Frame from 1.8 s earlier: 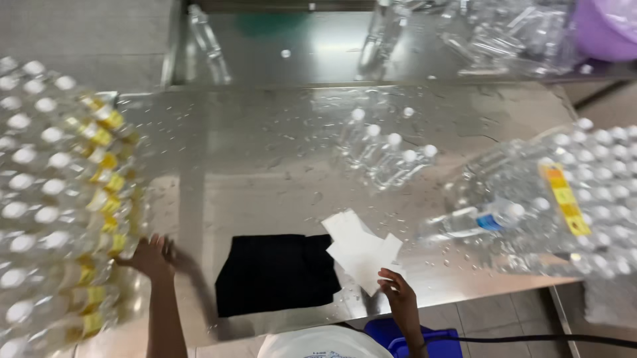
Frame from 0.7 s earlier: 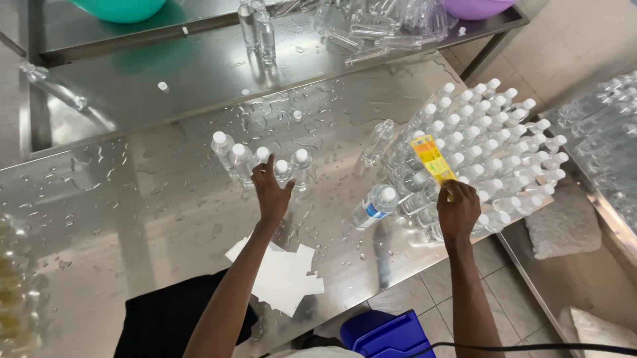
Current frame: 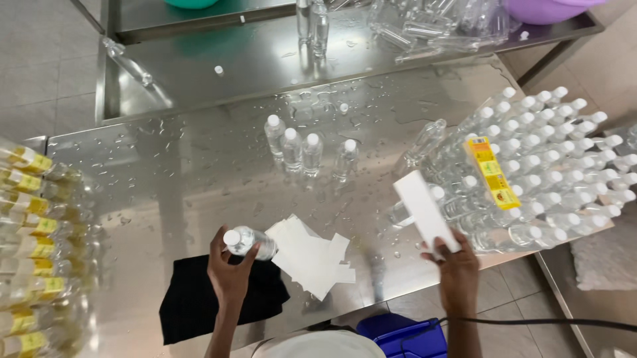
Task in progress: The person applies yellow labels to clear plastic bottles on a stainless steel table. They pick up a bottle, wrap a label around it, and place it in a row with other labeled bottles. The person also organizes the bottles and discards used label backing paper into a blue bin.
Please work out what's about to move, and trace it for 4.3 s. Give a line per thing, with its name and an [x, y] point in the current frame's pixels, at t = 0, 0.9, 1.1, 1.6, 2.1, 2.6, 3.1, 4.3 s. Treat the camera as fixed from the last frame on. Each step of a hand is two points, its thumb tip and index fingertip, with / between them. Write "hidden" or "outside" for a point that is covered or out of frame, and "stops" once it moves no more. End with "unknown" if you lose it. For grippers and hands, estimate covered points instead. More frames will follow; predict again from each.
clear plastic bottle with white cap: [251, 243] [212, 287] stops
yellow bottle label: [426, 213] [216, 278] [194, 287] [178, 304] [188, 301] [203, 295] [218, 286] [240, 283]
left hand: [257, 251]/[225, 233] [186, 278]/[191, 269] [181, 288]/[185, 279] [185, 304]/[190, 293] [199, 304]/[202, 295] [213, 297]/[214, 288] [226, 291]/[230, 284] [241, 284]/[244, 276]
right hand: [438, 244]/[444, 233] [247, 294]/[255, 273] [222, 300]/[225, 278] [188, 313]/[193, 290] [203, 315]/[200, 291] [219, 307]/[213, 286] [230, 298]/[226, 278] [243, 292]/[244, 274]

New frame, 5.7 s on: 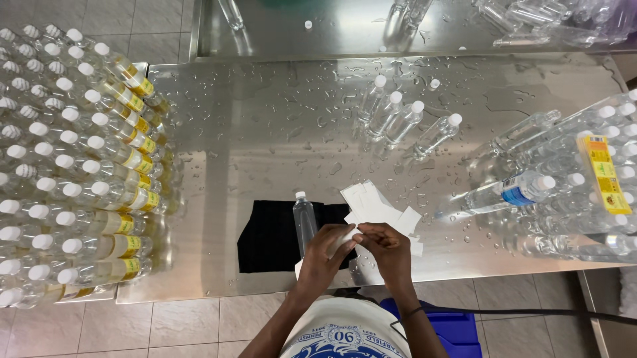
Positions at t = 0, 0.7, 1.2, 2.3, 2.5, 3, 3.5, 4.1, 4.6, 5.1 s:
yellow bottle label: [340, 242] [350, 235] [342, 227] [354, 231] [344, 226] [313, 226] [322, 243] [304, 240] [312, 244] [309, 246]
left hand: [355, 249]/[355, 232] [344, 238]/[349, 232] [352, 261]/[352, 256] [351, 243]/[355, 235] [325, 236]/[322, 226] [306, 234]/[303, 220] [295, 243]/[296, 228] [286, 251]/[294, 249] [296, 253]/[295, 253] [300, 253]/[294, 252]
right hand: [357, 243]/[361, 233] [356, 243]/[356, 237] [387, 227]/[391, 222] [366, 236]/[358, 238] [403, 222]/[399, 222] [381, 228]/[386, 214] [335, 258]/[330, 247] [372, 229]/[335, 242] [324, 249]/[327, 258] [318, 251]/[323, 257]

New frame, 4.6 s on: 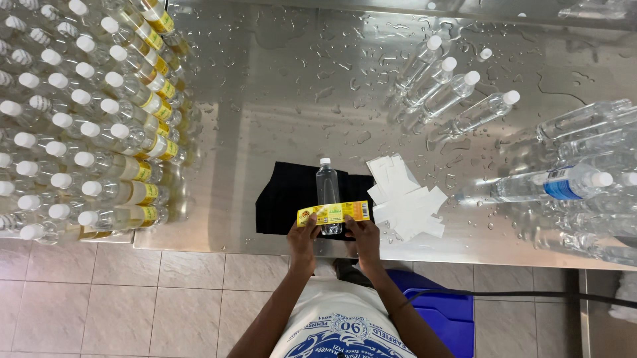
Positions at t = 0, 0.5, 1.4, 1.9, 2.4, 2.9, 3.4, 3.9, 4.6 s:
clear plastic bottle with white cap: [328, 197] [328, 197] [330, 198] [312, 183] [279, 211] [200, 183] [161, 163] hidden hidden
yellow bottle label: [333, 213] [330, 214] [333, 214] [336, 203] [300, 228] [220, 191] hidden hidden hidden
left hand: [316, 220]/[314, 219] [321, 220]/[313, 218] [326, 219]/[307, 217] [330, 210]/[326, 207] [299, 223]/[293, 191] [224, 184]/[185, 180] [181, 163]/[149, 170] [264, 162]/[252, 159] [473, 109]/[473, 74]
right hand: [345, 219]/[346, 228] [339, 220]/[343, 226] [328, 223]/[346, 220] [325, 226]/[358, 203] [289, 243]/[308, 197] [298, 221]/[307, 189] [363, 220]/[375, 201] [618, 230]/[626, 222] outside

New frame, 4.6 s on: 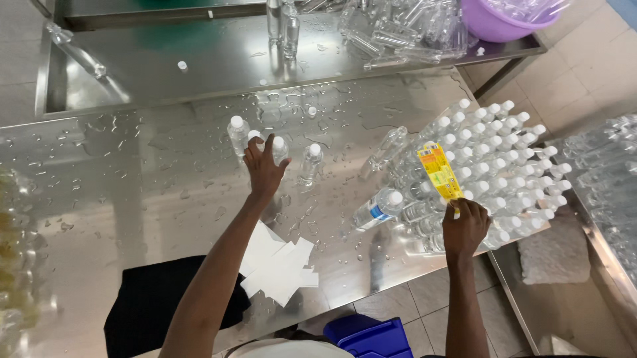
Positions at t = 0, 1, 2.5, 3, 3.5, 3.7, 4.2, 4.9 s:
clear plastic bottle with white cap: [279, 157] [179, 306] [177, 296] stops
yellow bottle label: [441, 175] [243, 258] [180, 292] [216, 276] [229, 272] [230, 275] [218, 281] [166, 309]
left hand: [291, 165]/[274, 139] [170, 271]/[164, 274] [175, 300]/[180, 286] [210, 281]/[213, 276] [226, 275]/[230, 265] [229, 281]/[232, 273] [222, 288]/[221, 281] [158, 297]/[161, 288]
right hand: [453, 210]/[454, 206] [276, 274]/[277, 263] [178, 305]/[181, 283] [216, 291]/[218, 266] [233, 281]/[230, 264] [228, 281]/[229, 267] [222, 288]/[223, 280] [222, 311]/[220, 316]

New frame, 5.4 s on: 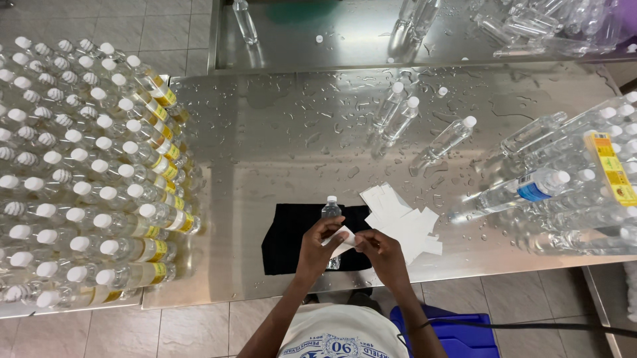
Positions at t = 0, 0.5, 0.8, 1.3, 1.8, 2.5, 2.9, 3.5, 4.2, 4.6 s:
clear plastic bottle with white cap: [331, 231] [331, 231] [331, 231] [331, 231] [331, 231] [331, 231] [331, 231] [331, 231] [330, 231] [309, 220]
yellow bottle label: [340, 240] [372, 246] [399, 241] [505, 226] [375, 238] [336, 248] [331, 249] [331, 249] [332, 249] [332, 241]
white backing paper strip: hidden hidden [372, 229] [394, 203] hidden hidden hidden hidden hidden hidden
left hand: [348, 237]/[343, 221] [372, 241]/[375, 230] [363, 221]/[371, 222] [394, 203]/[372, 195] [368, 232]/[366, 232] [328, 251]/[321, 250] [324, 252]/[315, 250] [322, 250]/[312, 249] [322, 250]/[297, 244] [329, 242]/[315, 231]
right hand: [358, 243]/[356, 241] [374, 246]/[368, 241] [419, 242]/[414, 238] [512, 238]/[505, 232] [422, 261]/[408, 259] [352, 257]/[351, 262] [347, 257]/[348, 265] [347, 258]/[348, 264] [329, 261]/[345, 261] [322, 266]/[344, 252]

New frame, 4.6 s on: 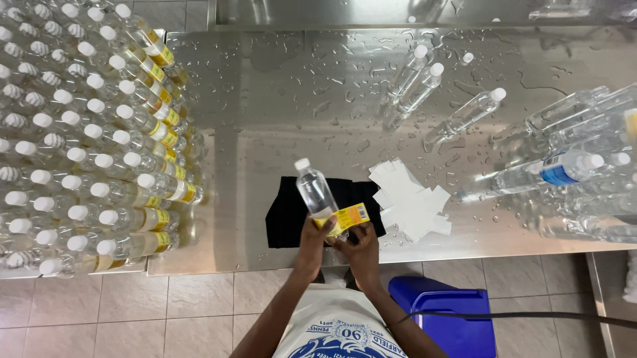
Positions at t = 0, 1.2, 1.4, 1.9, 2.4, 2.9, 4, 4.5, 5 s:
clear plastic bottle with white cap: [317, 196] [170, 215] [173, 212] [168, 209] stops
clear plastic bottle with white cap: [472, 112] [472, 112] [472, 112] [472, 112] [472, 112] [472, 112] [357, 217] [347, 216] [347, 223]
yellow bottle label: [341, 219] [179, 217] [188, 215] [183, 211] stops
yellow bottle label: [632, 129] [632, 129] [632, 129] [632, 129] [632, 129] outside [531, 170] [386, 190] [361, 193]
left hand: [338, 220]/[324, 207] [198, 213]/[157, 216] [215, 214]/[198, 225] [208, 191]/[190, 173] [300, 203]/[295, 190] [441, 197]/[437, 192] [368, 195]/[359, 212] [341, 197]/[335, 191] [344, 198]/[345, 195]
right hand: [330, 244]/[353, 229] [337, 250]/[341, 231] [339, 243]/[344, 226] [343, 239]/[347, 224] [481, 235]/[474, 228] outside [558, 211]/[563, 201] [416, 220]/[415, 206] [379, 218]/[389, 194]

